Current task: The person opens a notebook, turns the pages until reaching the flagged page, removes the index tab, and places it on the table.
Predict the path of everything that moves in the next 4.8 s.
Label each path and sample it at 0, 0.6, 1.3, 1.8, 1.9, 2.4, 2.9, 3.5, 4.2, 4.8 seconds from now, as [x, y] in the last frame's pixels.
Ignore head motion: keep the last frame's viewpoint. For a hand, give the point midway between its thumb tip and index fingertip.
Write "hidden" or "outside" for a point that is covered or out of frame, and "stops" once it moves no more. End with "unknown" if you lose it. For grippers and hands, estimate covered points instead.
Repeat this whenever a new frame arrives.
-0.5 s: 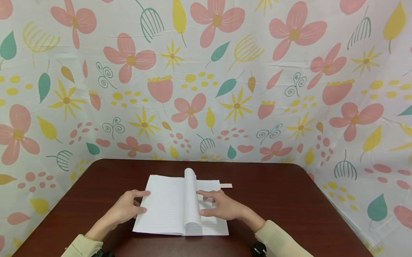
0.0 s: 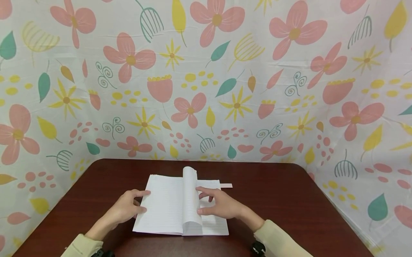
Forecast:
right hand: [203, 199] [202, 198] [196, 198] [192, 199] [192, 199] [188, 200] [186, 201] [184, 200] [185, 202] [186, 204]

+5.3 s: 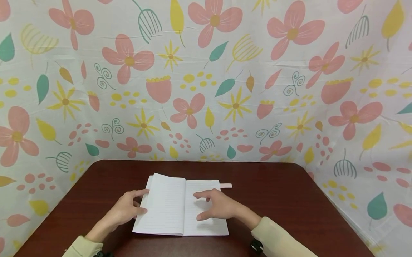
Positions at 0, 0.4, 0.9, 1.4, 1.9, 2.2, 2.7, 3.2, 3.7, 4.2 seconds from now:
right hand: [202, 206] [221, 207] [229, 211] [227, 213] [227, 213] [227, 213] [223, 211] [218, 211] [210, 209] [206, 207]

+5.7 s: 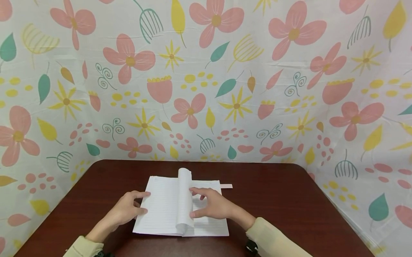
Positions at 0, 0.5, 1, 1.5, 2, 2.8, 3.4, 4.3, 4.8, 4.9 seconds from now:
right hand: [196, 202] [192, 201] [189, 201] [184, 202] [184, 199] [184, 205] [187, 205] [226, 209] [229, 212] [228, 211]

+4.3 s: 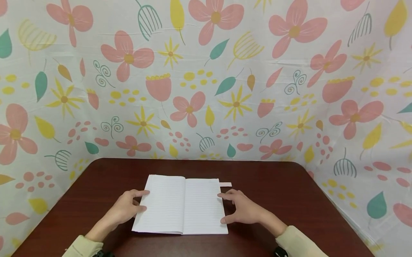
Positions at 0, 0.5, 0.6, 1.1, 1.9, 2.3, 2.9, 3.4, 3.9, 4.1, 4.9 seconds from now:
right hand: [225, 208] [228, 210] [228, 210] [227, 211] [224, 212] [222, 212] [217, 211] [210, 209] [204, 206] [203, 204] [198, 203]

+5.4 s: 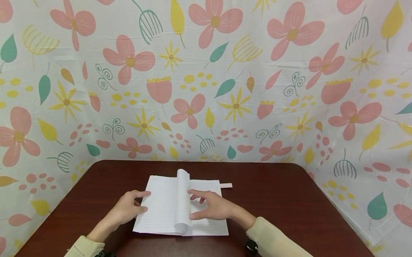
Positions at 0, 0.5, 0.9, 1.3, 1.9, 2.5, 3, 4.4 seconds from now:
right hand: [195, 203] [192, 203] [189, 203] [185, 204] [181, 205] [182, 202] [183, 206] [216, 209]

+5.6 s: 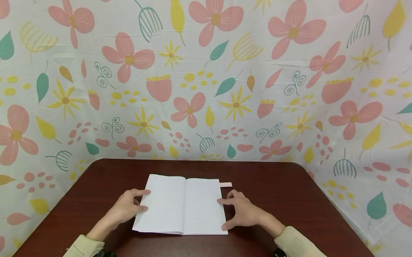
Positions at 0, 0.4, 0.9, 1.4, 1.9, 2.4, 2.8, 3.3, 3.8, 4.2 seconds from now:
right hand: [226, 214] [226, 215] [225, 214] [222, 209] [217, 201] [215, 191] [207, 196] [202, 197] [195, 198] [191, 200]

